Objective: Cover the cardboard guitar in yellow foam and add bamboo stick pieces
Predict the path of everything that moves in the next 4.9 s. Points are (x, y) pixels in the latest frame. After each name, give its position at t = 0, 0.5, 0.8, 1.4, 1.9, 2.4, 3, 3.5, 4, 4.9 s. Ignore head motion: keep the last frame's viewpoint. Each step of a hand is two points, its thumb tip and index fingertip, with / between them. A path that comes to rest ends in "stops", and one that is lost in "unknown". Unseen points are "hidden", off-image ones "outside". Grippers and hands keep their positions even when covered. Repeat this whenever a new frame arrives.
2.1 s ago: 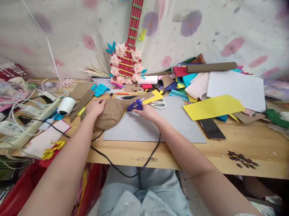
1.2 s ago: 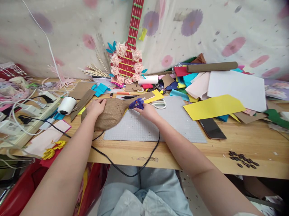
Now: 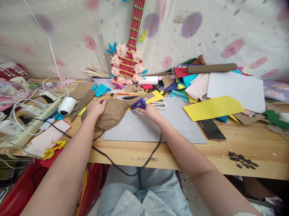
brown cardboard guitar with yellow foam backing: (115, 112) (115, 112) (114, 111) (116, 111) (108, 110) (118, 106) (114, 111) stops
blue hot glue gun: (139, 104) (139, 105) (169, 93) (182, 100) (191, 105) stops
left hand: (106, 100)/(104, 100) (106, 100)/(105, 100) (106, 100)/(105, 100) (114, 96)/(112, 94) (135, 105)/(133, 102) (142, 108)/(143, 101) (131, 117)/(132, 104) (131, 114)/(131, 102) stops
right hand: (136, 109)/(141, 108) (136, 109)/(141, 110) (162, 98)/(162, 100) (174, 104)/(183, 100) (163, 105)/(164, 98) (139, 112)/(136, 97) (138, 111)/(141, 95) (135, 112)/(137, 98) (135, 114)/(137, 105) (146, 100)/(145, 104)

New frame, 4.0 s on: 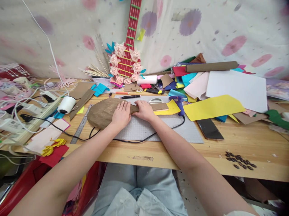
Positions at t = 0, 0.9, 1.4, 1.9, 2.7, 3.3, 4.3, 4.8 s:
brown cardboard guitar with yellow foam backing: (111, 110) (111, 110) (117, 113) (110, 109) (109, 106) (109, 107) (117, 110) (113, 107)
left hand: (129, 114)/(129, 103) (130, 113)/(129, 100) (123, 102)/(119, 106) (128, 118)/(127, 104) (121, 120)/(127, 103) (121, 118)/(127, 104) (116, 97)/(116, 100) (134, 115)/(138, 103)
right hand: (133, 114)/(134, 104) (143, 100)/(142, 103) (131, 116)/(130, 103) (130, 115)/(129, 101) (126, 117)/(127, 99) (127, 115)/(129, 96) (134, 106)/(136, 102) (146, 107)/(148, 103)

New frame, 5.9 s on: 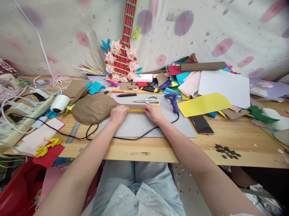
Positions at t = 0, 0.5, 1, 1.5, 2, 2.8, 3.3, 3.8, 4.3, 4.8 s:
brown cardboard guitar with yellow foam backing: (100, 107) (101, 108) (100, 108) (99, 109) (92, 108) (94, 109) (94, 108) (96, 108) stops
blue hot glue gun: (173, 100) (173, 100) (173, 100) (173, 96) (130, 112) (131, 114) (138, 114) (146, 114) (152, 115) (150, 114)
left hand: (129, 110)/(130, 110) (129, 112)/(130, 111) (127, 108)/(128, 108) (115, 109)/(119, 98) (105, 110)/(110, 98) (107, 110)/(113, 99) (108, 110)/(113, 100) (109, 110)/(115, 100) stops
right hand: (144, 110)/(144, 110) (146, 110)/(144, 111) (178, 104)/(184, 109) (170, 101)/(172, 102) (136, 113)/(133, 110) (136, 114)/(135, 112) (142, 115)/(141, 112) (150, 115)/(150, 113) (157, 116)/(154, 113) (155, 115)/(153, 113)

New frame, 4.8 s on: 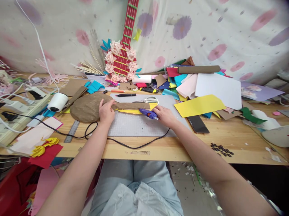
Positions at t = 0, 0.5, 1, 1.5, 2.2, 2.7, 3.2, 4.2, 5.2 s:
blue hot glue gun: (149, 113) (156, 114) (160, 115) (164, 114) (172, 99) stops
left hand: (110, 109)/(116, 100) (111, 109)/(116, 100) (111, 109)/(117, 100) (110, 109)/(116, 100) (122, 113)/(125, 102) (124, 110)/(126, 105) (125, 108)/(125, 109) (131, 108)/(133, 106) (138, 110)/(135, 106)
right hand: (154, 115)/(152, 112) (162, 116)/(159, 114) (165, 117)/(163, 115) (168, 118)/(166, 115) (169, 103)/(175, 100) (142, 114)/(141, 109) (142, 110)/(143, 108) (142, 108)/(144, 107) (140, 108)/(144, 98)

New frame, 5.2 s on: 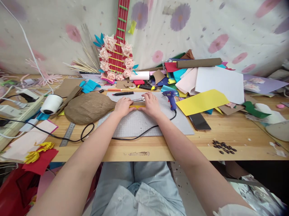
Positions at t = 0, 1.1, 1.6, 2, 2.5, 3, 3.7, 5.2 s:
left hand: (136, 109)/(133, 104) (136, 109)/(133, 104) (134, 108)/(133, 104) (126, 105)/(130, 102) (127, 111)/(126, 102) (126, 110)/(127, 101) (119, 110)/(121, 102) (116, 107)/(121, 103)
right hand: (138, 107)/(141, 96) (148, 107)/(149, 95) (148, 108)/(148, 97) (136, 109)/(136, 102) (137, 108)/(138, 103) (127, 108)/(131, 101) (127, 110)/(130, 102) (115, 109)/(124, 100)

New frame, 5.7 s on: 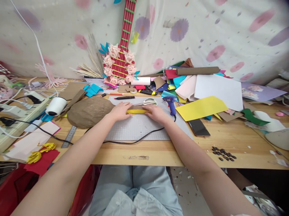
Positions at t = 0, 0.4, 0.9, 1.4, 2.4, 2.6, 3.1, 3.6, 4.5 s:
brown cardboard guitar with yellow foam backing: (97, 110) (96, 110) (95, 110) (92, 107) (92, 97) (90, 96) (91, 96) (93, 96) (94, 96)
blue hot glue gun: (171, 103) (171, 103) (171, 103) (171, 103) (171, 103) (171, 103) (171, 103) (171, 103) (160, 106)
right hand: (146, 112)/(143, 107) (144, 114)/(142, 108) (141, 117)/(141, 107) (141, 118)/(141, 106) (140, 117)/(143, 109) (140, 118)/(142, 107) (143, 112)/(143, 109) (186, 95)/(190, 93) (157, 109)/(160, 113)

